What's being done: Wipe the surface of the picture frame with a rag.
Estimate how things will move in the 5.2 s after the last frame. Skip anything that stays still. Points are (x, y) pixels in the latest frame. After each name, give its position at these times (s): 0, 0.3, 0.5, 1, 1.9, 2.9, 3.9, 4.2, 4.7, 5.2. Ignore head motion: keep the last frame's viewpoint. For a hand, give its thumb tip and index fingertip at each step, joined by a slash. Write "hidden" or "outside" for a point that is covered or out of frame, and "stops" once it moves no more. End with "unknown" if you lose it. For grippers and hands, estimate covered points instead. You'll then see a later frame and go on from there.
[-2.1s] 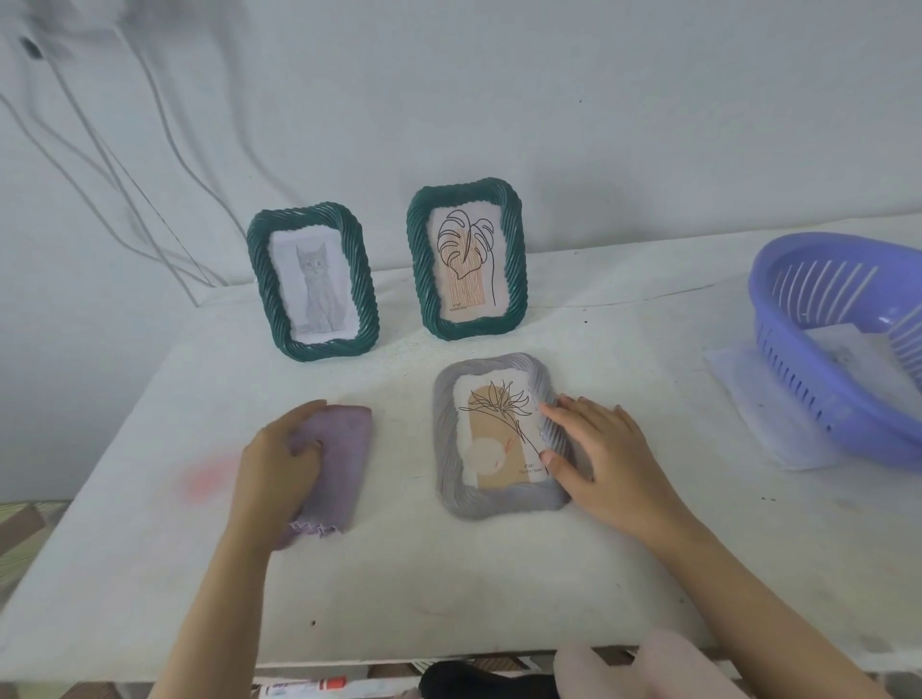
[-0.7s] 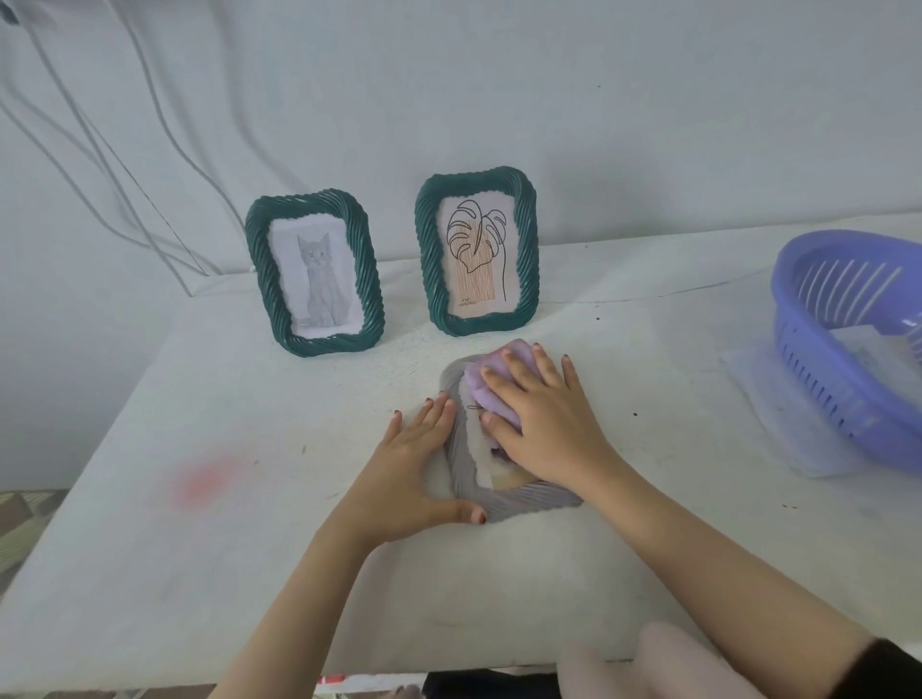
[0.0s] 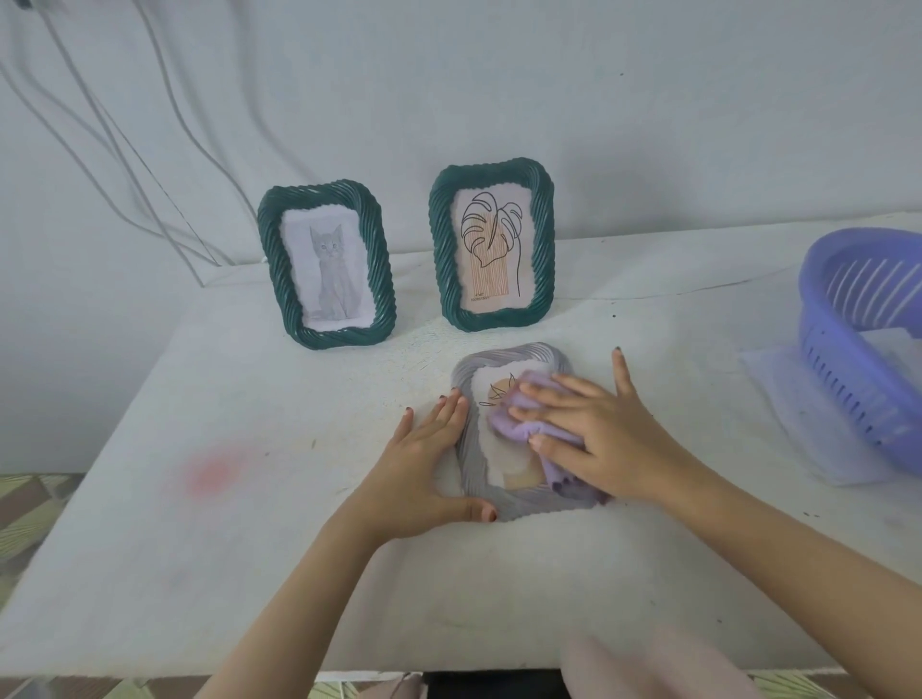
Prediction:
purple cloth rag: (540, 428) (501, 434) (529, 482) (514, 402) (517, 437) (338, 443) stops
gray picture frame with flower print: (524, 431) (521, 433) (523, 428) (523, 437) (531, 431) (542, 436) (619, 400) (641, 389) (685, 325) (698, 216)
left hand: (508, 514)/(471, 387) (509, 515)/(471, 388) (507, 515)/(466, 386) (506, 517)/(469, 389) (499, 451)/(475, 369) (505, 493)/(478, 394) (548, 395)/(566, 317) (555, 378)/(572, 297) (585, 320)/(604, 234) (612, 219)/(628, 135)
right hand: (531, 434)/(505, 405) (500, 439)/(476, 401) (528, 498)/(500, 470) (505, 409)/(490, 372) (531, 407)/(521, 388) (587, 417)/(589, 350) (720, 360)/(700, 310) (751, 324)/(704, 290) (896, 233)/(771, 202) (872, 94)/(776, 104)

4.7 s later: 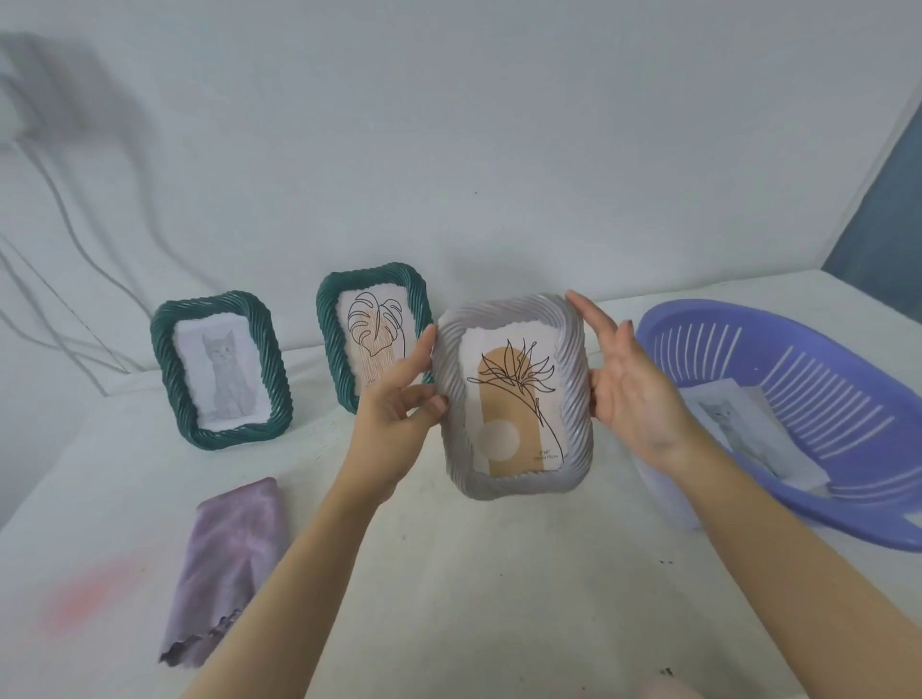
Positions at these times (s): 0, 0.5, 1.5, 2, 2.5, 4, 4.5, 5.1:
gray picture frame with flower print: (513, 398) (531, 303) (531, 317) stops
purple plastic basket: (785, 418) (785, 418) (785, 418) (785, 418) (794, 413) (881, 431) stops
stack of white paper prints: (671, 493) (671, 493) (671, 493) (671, 493) (672, 464) (664, 363) (784, 372) (776, 384)
left hand: (438, 400)/(435, 327) (464, 309)/(462, 244) (476, 316)/(480, 260) (540, 369)/(555, 328) (628, 432)/(618, 382) (591, 341)/(627, 306) (708, 358)/(724, 316) (709, 357)/(713, 317)
right hand: (618, 317)/(562, 293) (629, 209)/(569, 217) (583, 277)/(568, 265) (648, 342)/(630, 308) (715, 470)/(698, 392) (734, 413)/(723, 367) (825, 359)/(843, 327) (772, 386)/(779, 361)

